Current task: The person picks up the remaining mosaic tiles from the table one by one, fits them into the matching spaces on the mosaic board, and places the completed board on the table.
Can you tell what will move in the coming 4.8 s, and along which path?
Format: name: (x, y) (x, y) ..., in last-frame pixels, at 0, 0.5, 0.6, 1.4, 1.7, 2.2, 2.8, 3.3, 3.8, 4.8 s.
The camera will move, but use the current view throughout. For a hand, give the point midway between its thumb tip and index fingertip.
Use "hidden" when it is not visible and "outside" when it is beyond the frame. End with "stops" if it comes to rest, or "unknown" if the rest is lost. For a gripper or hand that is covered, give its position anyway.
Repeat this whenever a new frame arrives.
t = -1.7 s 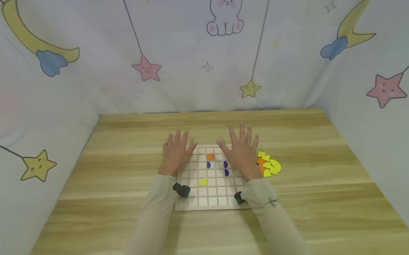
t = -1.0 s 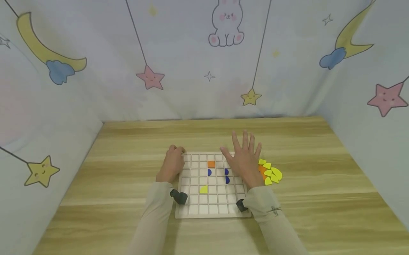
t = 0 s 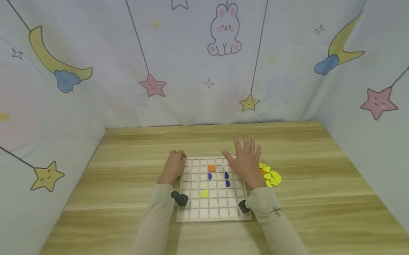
right hand: (225, 142) (232, 142) (234, 142) (248, 144) (253, 148) (257, 156) (258, 165) stops

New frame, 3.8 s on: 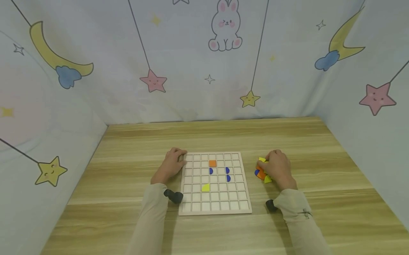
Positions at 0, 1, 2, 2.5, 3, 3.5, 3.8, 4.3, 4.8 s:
yellow quarter-circle tile: (262, 159) (260, 159) (255, 153) (249, 151) (238, 154) (226, 160) (220, 166) (216, 172) (215, 183)
right hand: (258, 161) (256, 161) (251, 154) (245, 152) (235, 154) (224, 160) (219, 166) (215, 172) (213, 182)

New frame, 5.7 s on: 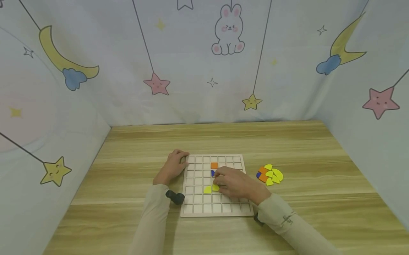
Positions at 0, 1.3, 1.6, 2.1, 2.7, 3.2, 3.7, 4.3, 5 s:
right hand: (212, 186) (214, 189) (213, 189) (214, 188) (211, 186) (203, 190) (205, 188) (222, 176) (263, 164)

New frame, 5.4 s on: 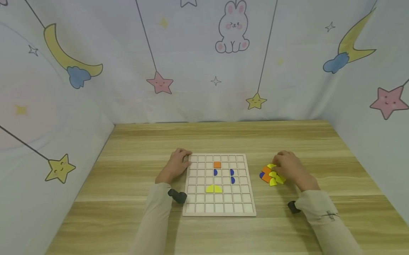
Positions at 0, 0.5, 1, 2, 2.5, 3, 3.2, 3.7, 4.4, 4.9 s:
yellow quarter-circle tile: (272, 166) (271, 166) (267, 161) (250, 161) (235, 171) (228, 179) (224, 182) (218, 189) (209, 198) (208, 200)
right hand: (268, 166) (268, 165) (263, 161) (246, 161) (232, 170) (224, 178) (220, 183) (214, 189) (206, 196) (207, 199)

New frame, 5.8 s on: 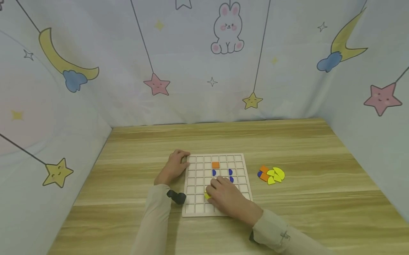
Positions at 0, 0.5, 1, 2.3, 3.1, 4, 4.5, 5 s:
yellow quarter-circle tile: (278, 171) (278, 171) (278, 171) (277, 170) (278, 168) (261, 166) (242, 172) (230, 186)
right hand: (205, 195) (206, 195) (211, 193) (274, 169) (275, 169) (258, 167) (238, 174) (227, 186)

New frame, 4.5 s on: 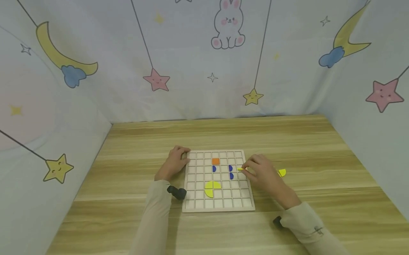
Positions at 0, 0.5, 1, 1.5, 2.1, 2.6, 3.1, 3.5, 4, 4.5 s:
yellow quarter-circle tile: (242, 169) (230, 183) (219, 193) (220, 195) (219, 193) stops
right hand: (239, 171) (227, 183) (217, 193) (218, 196) (217, 191) (218, 188) (219, 188) (230, 178) (252, 168) (255, 169)

